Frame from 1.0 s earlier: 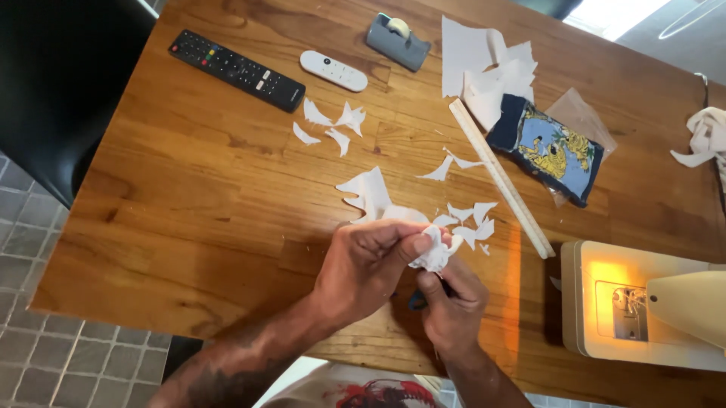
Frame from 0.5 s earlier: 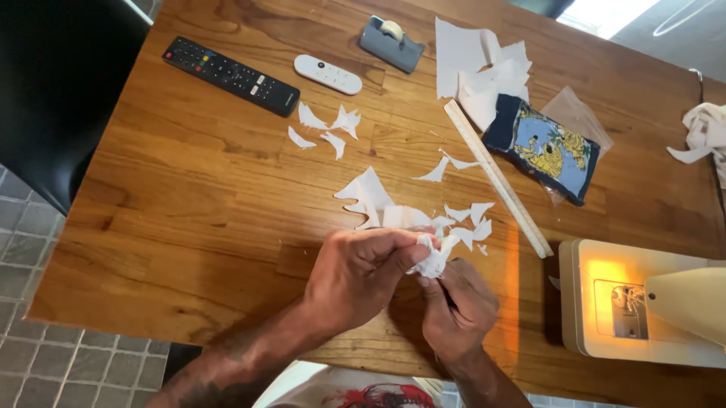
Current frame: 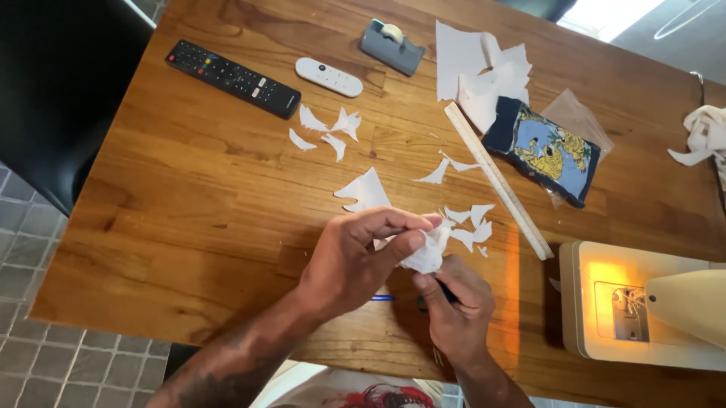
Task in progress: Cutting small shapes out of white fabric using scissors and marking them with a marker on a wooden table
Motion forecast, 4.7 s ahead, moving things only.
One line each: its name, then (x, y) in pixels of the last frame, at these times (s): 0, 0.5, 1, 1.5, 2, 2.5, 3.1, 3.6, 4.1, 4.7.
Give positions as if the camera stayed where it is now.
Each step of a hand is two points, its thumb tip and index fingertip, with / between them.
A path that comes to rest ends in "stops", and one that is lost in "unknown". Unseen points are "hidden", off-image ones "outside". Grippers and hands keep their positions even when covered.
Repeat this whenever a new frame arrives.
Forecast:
blue-handled scissors: (444, 290) (449, 293) (443, 291) (439, 281) (424, 300) (444, 287) stops
left hand: (423, 238)/(432, 232) (437, 248)/(444, 250) (421, 233)/(431, 232) (419, 236)/(424, 236) (430, 244)/(442, 237) (423, 246)/(434, 241) (428, 240)/(430, 224) (427, 246)/(437, 246) (424, 243)/(439, 244) (427, 251)/(426, 265)
right hand: (420, 276)/(417, 270) (430, 276)/(430, 260) (419, 275)/(416, 271) (433, 265)/(434, 273) (425, 279)/(417, 277) (428, 269)/(429, 278) (419, 268)/(419, 252) (421, 274)/(419, 262) (423, 272)/(420, 253) (424, 281)/(419, 262)

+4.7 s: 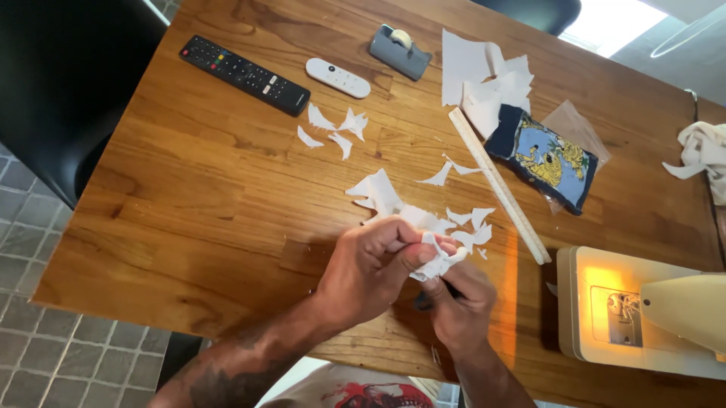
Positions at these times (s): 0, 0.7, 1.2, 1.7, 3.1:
white fabric piece: (436, 256) (434, 259) (435, 253) (436, 253) (457, 234)
blue-handled scissors: (446, 288) (457, 293) (446, 289) (434, 292) (463, 275)
left hand: (433, 246)/(431, 260) (430, 246)/(442, 251) (429, 240)/(442, 233) (434, 249)/(427, 255) (439, 240)/(437, 235)
right hand: (427, 278)/(422, 260) (434, 276)/(434, 269) (427, 272)/(425, 250) (422, 273)/(416, 268) (442, 257)/(441, 262)

